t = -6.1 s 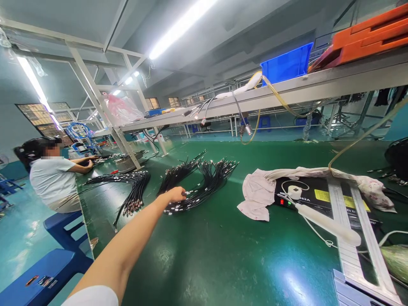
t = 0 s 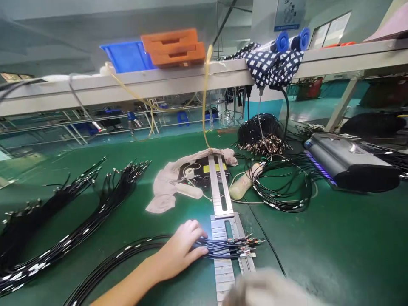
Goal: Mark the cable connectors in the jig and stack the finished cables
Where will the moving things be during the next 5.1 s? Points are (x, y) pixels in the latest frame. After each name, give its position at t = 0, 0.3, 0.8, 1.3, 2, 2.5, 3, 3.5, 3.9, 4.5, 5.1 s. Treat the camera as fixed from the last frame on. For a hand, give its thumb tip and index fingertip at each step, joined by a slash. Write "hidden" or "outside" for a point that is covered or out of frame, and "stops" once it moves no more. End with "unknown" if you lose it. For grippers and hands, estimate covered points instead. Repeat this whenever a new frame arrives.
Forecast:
bundle of black cables with metal connectors: (150, 244) (149, 247) (142, 262) (149, 263) (153, 259) (157, 255) (156, 255) (156, 256) (155, 259) (146, 266) (154, 262)
left hand: (208, 247)/(208, 241) (199, 251)/(194, 260) (187, 257)/(198, 248) (202, 251)/(205, 258) (200, 244)/(203, 247) (200, 248)/(210, 242) (205, 247)/(213, 243) (204, 246)/(213, 245) (198, 251)/(212, 244) (194, 265)/(201, 265) (200, 256)/(213, 248)
right hand: (234, 280)/(226, 265) (236, 208)/(231, 210) (247, 232)/(242, 223) (247, 257)/(243, 267) (245, 236)/(243, 248) stops

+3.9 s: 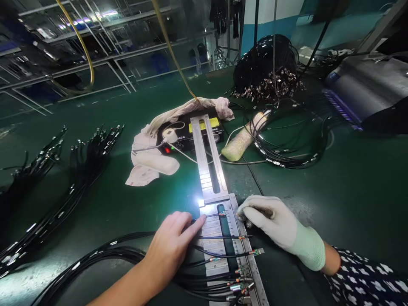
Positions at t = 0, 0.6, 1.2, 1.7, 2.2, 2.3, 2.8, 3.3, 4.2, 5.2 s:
bundle of black cables with metal connectors: (133, 249) (121, 260) (131, 254) (135, 254) (134, 253) (133, 253) (130, 257) (126, 263) (133, 256) (125, 263)
left hand: (189, 226)/(204, 216) (185, 242)/(194, 240) (191, 232)/(206, 222) (192, 231)/(206, 221) (193, 231)/(208, 224) (191, 231)/(208, 223) (190, 232)/(206, 221) (194, 258)/(209, 245) (187, 243)/(208, 231) (192, 273)/(198, 269)
right hand: (242, 209)/(239, 221) (243, 208)/(242, 221) (243, 209)/(240, 220) (244, 209)/(242, 220) (245, 217)/(229, 214) (244, 217)/(229, 214) (244, 215)/(231, 215) (248, 221)/(236, 219) (250, 218)/(241, 220) (252, 228)/(241, 227)

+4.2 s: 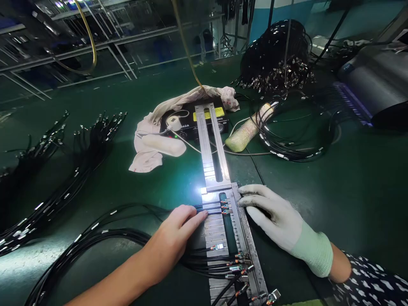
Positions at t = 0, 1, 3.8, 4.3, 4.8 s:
bundle of black cables with metal connectors: (137, 235) (129, 241) (80, 267) (102, 255) (119, 246)
left hand: (188, 226)/(210, 216) (193, 253)/(198, 250) (166, 298)/(166, 285) (179, 251)/(190, 243) (220, 243)/(225, 233)
right hand: (251, 206)/(242, 207) (252, 215)/(242, 214) unknown

